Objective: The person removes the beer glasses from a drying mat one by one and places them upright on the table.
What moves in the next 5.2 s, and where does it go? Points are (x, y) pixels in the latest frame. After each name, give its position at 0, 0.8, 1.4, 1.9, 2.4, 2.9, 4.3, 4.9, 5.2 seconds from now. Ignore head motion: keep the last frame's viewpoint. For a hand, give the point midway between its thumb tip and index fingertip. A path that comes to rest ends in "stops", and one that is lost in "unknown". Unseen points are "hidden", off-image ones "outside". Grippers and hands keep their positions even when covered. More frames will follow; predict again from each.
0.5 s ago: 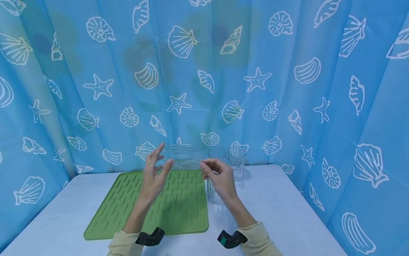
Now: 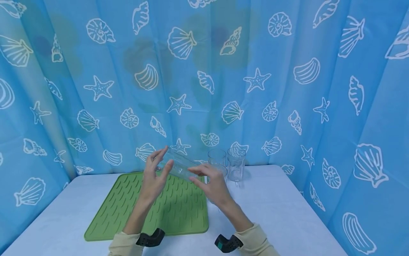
clear glass beer mug: (181, 164) (177, 169) (179, 166) (185, 163) (194, 162) (204, 161) (242, 161) (242, 173) (239, 181)
left hand: (176, 153) (179, 156) (176, 155) (172, 164) (165, 184) (158, 201) unknown
right hand: (193, 172) (188, 180) (189, 181) (193, 181) (201, 179) (211, 179) (246, 174) (246, 185) (244, 189)

